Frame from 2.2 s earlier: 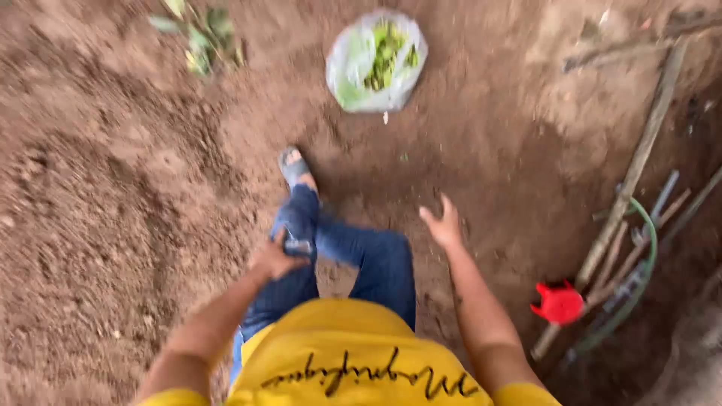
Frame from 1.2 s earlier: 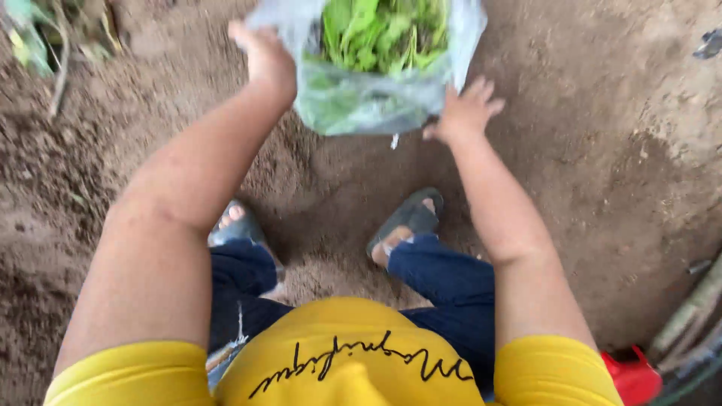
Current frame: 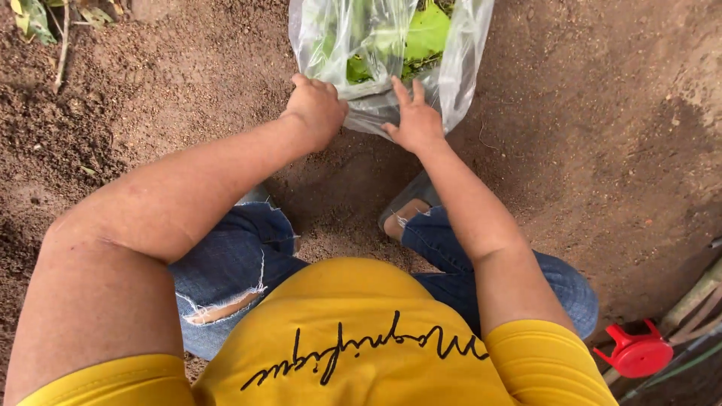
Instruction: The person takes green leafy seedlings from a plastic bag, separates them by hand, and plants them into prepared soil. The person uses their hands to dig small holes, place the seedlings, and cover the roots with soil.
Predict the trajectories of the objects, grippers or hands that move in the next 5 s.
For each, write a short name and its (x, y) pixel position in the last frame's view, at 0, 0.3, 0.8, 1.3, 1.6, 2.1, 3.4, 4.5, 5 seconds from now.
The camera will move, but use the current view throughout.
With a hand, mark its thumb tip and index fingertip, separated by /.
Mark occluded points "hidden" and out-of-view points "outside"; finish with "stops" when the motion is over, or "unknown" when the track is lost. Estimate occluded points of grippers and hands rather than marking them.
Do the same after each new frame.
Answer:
clear plastic bag of seedlings: (389, 56) (386, 59) (393, 24) stops
bunch of green leafy seedlings: hidden hidden (414, 21) (428, 24) outside (324, 46) outside (248, 40) (187, 59)
left hand: (319, 141)/(333, 103) (314, 113)/(295, 102) (365, 196)/(351, 144) (372, 180)/(366, 138) (355, 125)/(358, 117) (321, 68)/(328, 74) (49, 182)/(23, 131) (255, 74)/(262, 60) (222, 83)/(214, 67)
right hand: (383, 126)/(395, 76) (387, 102)/(390, 72) (437, 10)/(435, 4) (442, 16)/(448, 17) outside (325, 74)/(324, 73) (251, 58)/(244, 47) (284, 96)/(279, 82) (424, 75)/(432, 58)

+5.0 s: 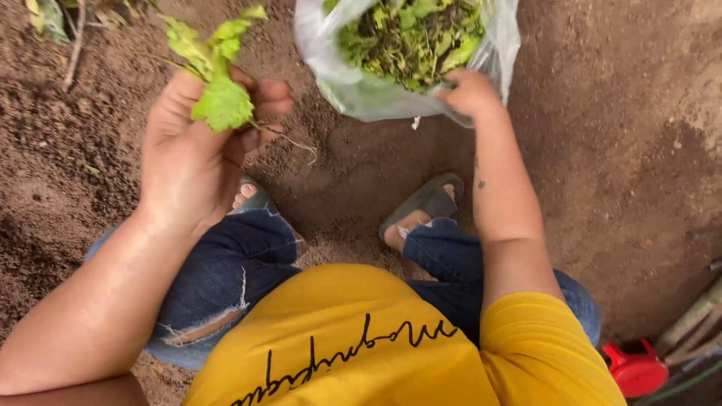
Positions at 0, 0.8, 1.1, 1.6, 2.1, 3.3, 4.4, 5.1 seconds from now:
clear plastic bag of seedlings: (408, 43) (414, 36) (414, 36) (414, 36) (414, 36) (414, 36) (414, 36) (411, 58)
bunch of green leafy seedlings: (218, 77) (210, 70) (241, 70) (247, 75) (271, 78) (167, 62) (197, 79) (193, 71)
left hand: (249, 100)/(244, 85) (239, 103)/(228, 91) (259, 104)/(261, 87) (271, 89)/(270, 74) (278, 93)/(284, 71) (184, 98)/(192, 66) (202, 125)/(231, 73) (206, 111)/(226, 98)
right hand: (437, 93)/(445, 76) outside (419, 32)/(423, 28) (359, 98)/(347, 73) (306, 107)/(300, 98) (488, 14)/outside (405, 45)/(407, 34) (412, 95)/(430, 91)

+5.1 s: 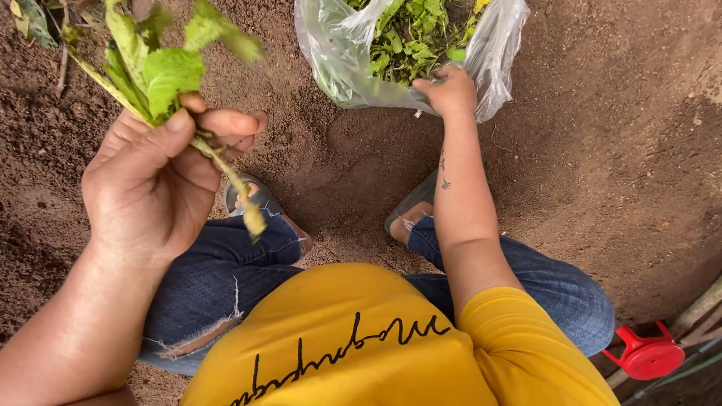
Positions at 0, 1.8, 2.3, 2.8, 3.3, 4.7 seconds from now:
clear plastic bag of seedlings: (408, 43) (425, 17) stops
bunch of green leafy seedlings: (164, 79) (260, 97) (188, 123) (222, 99) (216, 95) (173, 55)
left hand: (183, 121)/(203, 105) (282, 160)/(294, 155) (248, 143)/(239, 130) (262, 149)/(274, 126) (265, 129)/(252, 106) (225, 84)/(245, 88)
right hand: (412, 82)/(431, 77) outside (435, 43)/(442, 37) (507, 2)/outside (468, 19)/(476, 11) (335, 101)/(341, 69)

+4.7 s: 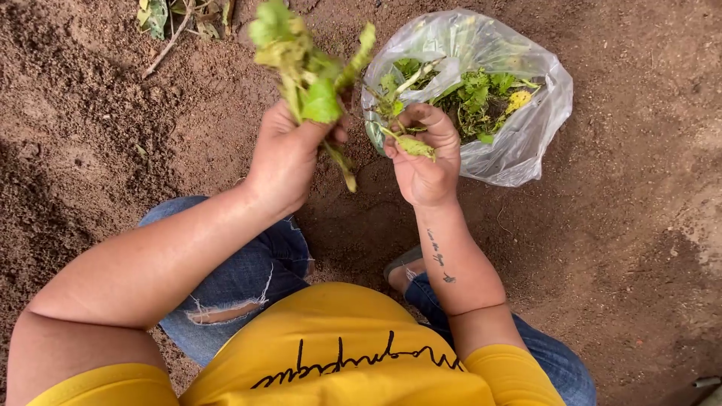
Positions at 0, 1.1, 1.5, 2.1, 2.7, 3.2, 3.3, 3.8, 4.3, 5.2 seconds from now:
bunch of green leafy seedlings: (307, 73) (347, 116) (320, 77) (271, 67) (263, 81) (282, 79) (286, 83) (294, 96) (315, 100) (298, 79)
left hand: (334, 103)/(345, 110) (348, 145)/(356, 156) (344, 112)/(348, 107) (310, 107)/(323, 107) (295, 123)/(310, 120) (313, 122)/(320, 122) (315, 128)/(320, 120) (329, 154)/(331, 149) (329, 136)/(337, 126) (323, 128)/(333, 112)
right hand: (399, 141)/(413, 119) (421, 115)/(432, 106) (364, 137)/(372, 112) (472, 92)/(479, 88) (526, 110)/(525, 108) (545, 118)/(553, 97) (540, 112)/(545, 89) (481, 106)/(492, 97) (359, 128)/(356, 123) (484, 88)/(488, 82)

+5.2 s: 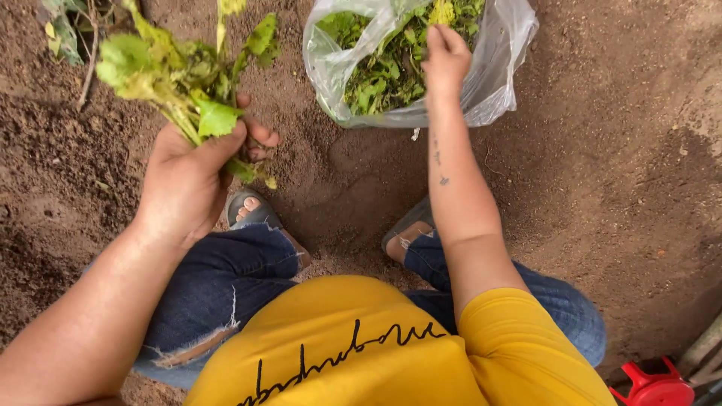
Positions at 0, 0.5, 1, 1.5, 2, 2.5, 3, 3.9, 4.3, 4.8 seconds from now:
bunch of green leafy seedlings: (190, 81) (182, 77) (215, 79) (204, 84) (173, 72) (181, 69) (170, 74) (181, 70) (186, 69) (190, 69)
left hand: (238, 128)/(245, 107) (238, 124)/(241, 101) (280, 120)/(278, 122) (271, 117)/(270, 105) (235, 104)/(237, 95) (245, 101)/(245, 91) (233, 106)/(234, 98) (242, 108)/(243, 95) (247, 104)/(245, 95) (247, 103)/(243, 99)
right hand: (430, 30)/(434, 22) (461, 42)/(466, 32) (348, 69)/(349, 55) (269, 122)/(276, 109) (393, 42)/(424, 26) (409, 73)/(398, 65) (428, 75)/(427, 47) (449, 61)/(455, 55) (474, 31)/(483, 19) (396, 119)/(406, 109)

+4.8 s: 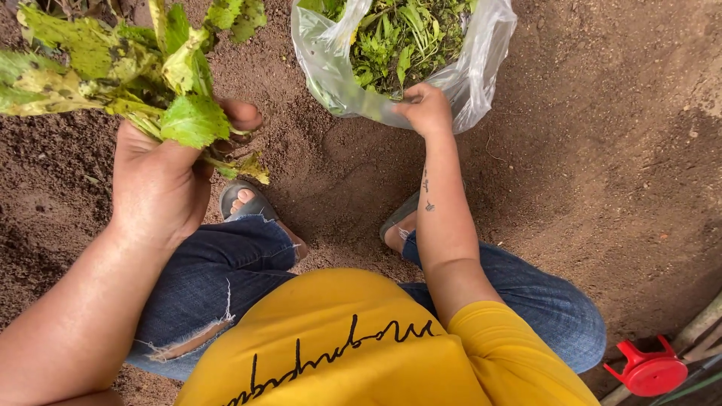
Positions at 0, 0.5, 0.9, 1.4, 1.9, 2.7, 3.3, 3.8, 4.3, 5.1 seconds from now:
bunch of green leafy seedlings: (152, 73) (150, 81) (195, 83) (168, 82) (171, 84) (167, 82) (162, 87) (163, 89) (166, 87) (170, 89)
left hand: (220, 108)/(216, 102) (230, 122)/(231, 129) (260, 126)/(256, 123) (248, 129)/(238, 110) (243, 129)/(237, 108) (240, 123)/(236, 107) (235, 128)/(227, 105) (240, 135)/(230, 111) (237, 127)/(232, 106) (243, 134)/(240, 109)
right hand: (391, 107)/(401, 96) (408, 77)/(409, 71) (304, 110)/(302, 104) (286, 121)/(279, 102) (415, 40)/(430, 28) (487, 30)/(489, 30) (446, 35)/(446, 23) (412, 55)/(412, 54) (444, 47)/(441, 38) (453, 36)/(454, 33)

